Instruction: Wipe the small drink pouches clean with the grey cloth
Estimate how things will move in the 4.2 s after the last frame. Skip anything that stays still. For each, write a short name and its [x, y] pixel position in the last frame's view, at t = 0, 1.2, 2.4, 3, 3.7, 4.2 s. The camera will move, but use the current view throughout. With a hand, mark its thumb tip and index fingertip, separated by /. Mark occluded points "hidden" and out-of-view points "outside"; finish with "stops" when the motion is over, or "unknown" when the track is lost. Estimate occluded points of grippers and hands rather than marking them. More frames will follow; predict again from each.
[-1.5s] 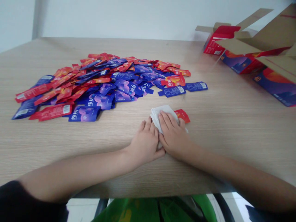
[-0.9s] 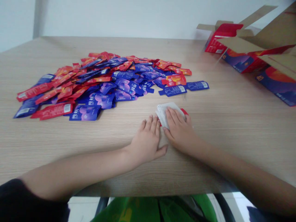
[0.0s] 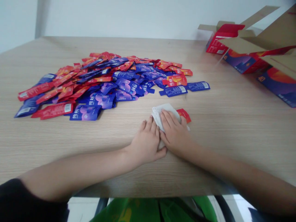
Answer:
light grey cloth: [166, 118] [176, 113] [174, 115] [169, 116] stops
red drink pouch: [182, 116] [162, 122] [163, 121] [183, 112] stops
left hand: [166, 147]/[158, 127] [166, 145]/[162, 122] [166, 145]/[160, 122] [166, 145]/[160, 124] stops
right hand: [162, 129]/[161, 114] [167, 125]/[169, 110] [168, 125]/[169, 111] [164, 128]/[164, 113] [162, 131]/[161, 115] [162, 131]/[161, 115]

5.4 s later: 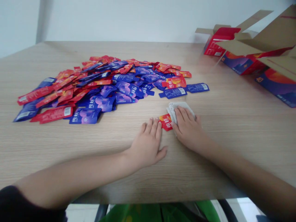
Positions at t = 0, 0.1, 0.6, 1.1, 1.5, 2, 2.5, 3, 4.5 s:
light grey cloth: [180, 113] [175, 115] [182, 113] [169, 118] [180, 113] [168, 119] [181, 113] [178, 114] [183, 114]
red drink pouch: [167, 122] [163, 123] [168, 122] [183, 115] [167, 122] [183, 115] [167, 121] [165, 122] [168, 121]
right hand: [174, 122]/[174, 109] [168, 126]/[168, 113] [174, 122]/[176, 109] [164, 132]/[163, 117] [172, 123]/[175, 109] [163, 132]/[161, 117] [173, 121]/[175, 109] [171, 124]/[173, 110] [175, 124]/[179, 109]

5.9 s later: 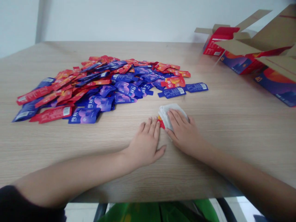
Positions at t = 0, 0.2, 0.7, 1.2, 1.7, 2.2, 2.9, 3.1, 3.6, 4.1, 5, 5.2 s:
light grey cloth: [173, 116] [182, 112] [168, 118] [178, 114] [182, 114] [167, 119] [180, 114] [169, 118] [183, 111] [181, 109] [179, 106] [170, 115]
red drink pouch: [161, 123] [168, 121] [181, 113] [165, 122] [167, 121] [182, 115] [166, 121] [182, 114] [169, 120] [170, 120] [169, 120] [166, 125]
left hand: [165, 147]/[159, 124] [165, 147]/[160, 123] [165, 147]/[159, 125] [165, 147]/[160, 124] [165, 147]/[160, 123] [164, 146]/[158, 127] [165, 147]/[160, 123] [165, 147]/[159, 125] [164, 147]/[159, 124] [163, 126]/[157, 118] [158, 121]/[159, 120] [161, 128]/[158, 123]
right hand: [168, 127]/[168, 113] [175, 120]/[177, 107] [164, 131]/[162, 116] [170, 124]/[172, 111] [175, 122]/[177, 109] [161, 133]/[159, 117] [172, 123]/[174, 109] [165, 131]/[164, 116] [177, 120]/[176, 107] [189, 114]/[179, 109] [185, 111]/[176, 106] [178, 121]/[167, 116]

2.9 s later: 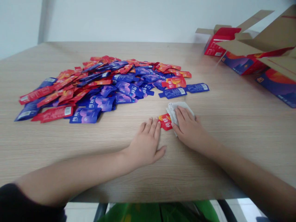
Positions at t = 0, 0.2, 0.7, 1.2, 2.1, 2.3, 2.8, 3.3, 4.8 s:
light grey cloth: [180, 114] [170, 118] [183, 112] [182, 109] [180, 106] [171, 116] [170, 116] [164, 117] [166, 119]
red drink pouch: [167, 121] [183, 115] [170, 121] [171, 120] [170, 120] [167, 126] [162, 127] [163, 131] [155, 128]
left hand: [165, 148]/[160, 124] [165, 148]/[159, 126] [164, 147]/[160, 124] [163, 127]/[157, 118] [159, 121]/[160, 120] [161, 129]/[158, 123] [162, 145]/[154, 123] [165, 145]/[157, 128] [162, 147]/[154, 129]
right hand: [173, 123]/[175, 110] [165, 131]/[165, 116] [177, 120]/[177, 108] [190, 115]/[180, 110] [186, 112]/[177, 106] [179, 122]/[168, 116] [174, 122]/[166, 116] [171, 126]/[162, 115] [162, 132]/[160, 117]

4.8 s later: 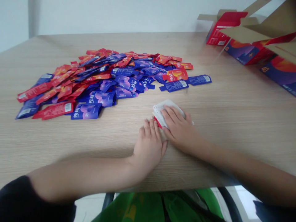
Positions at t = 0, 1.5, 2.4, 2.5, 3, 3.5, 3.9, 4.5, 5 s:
light grey cloth: [168, 113] [164, 114] [163, 113] [164, 113] [176, 104] [173, 110] [176, 108] [160, 116] [171, 109]
red drink pouch: [157, 122] [175, 109] [173, 107] [174, 107] [164, 114] [159, 118] [162, 117] [174, 108] [160, 118]
right hand: [164, 126]/[162, 111] [159, 131]/[154, 116] [159, 129]/[153, 115] [160, 129]/[153, 115] [172, 113]/[169, 101] [166, 123]/[163, 107] [172, 121]/[169, 105] [160, 129]/[151, 116] [166, 120]/[163, 107]

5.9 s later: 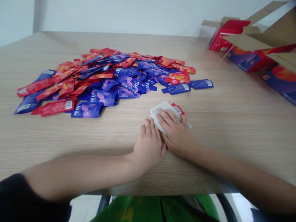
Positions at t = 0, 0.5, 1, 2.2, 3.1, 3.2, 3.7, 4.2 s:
light grey cloth: [166, 116] [180, 107] [168, 115] [177, 108] [170, 114] [172, 112] [172, 99] [167, 86]
red drink pouch: [177, 110] [166, 116] [177, 108] [165, 116] [168, 114] [161, 118] [159, 101] [157, 91]
left hand: [164, 142]/[156, 124] [164, 142]/[157, 122] [165, 142]/[156, 122] [164, 142]/[157, 122] [165, 141]/[157, 121] [165, 142]/[158, 121] [161, 119]/[159, 105] [150, 104]/[152, 93]
right hand: [162, 130]/[156, 116] [176, 116]/[172, 103] [166, 130]/[157, 117] [175, 119]/[169, 105] [170, 129]/[160, 115] [170, 126]/[161, 112] [167, 109]/[164, 97] [164, 95]/[161, 85]

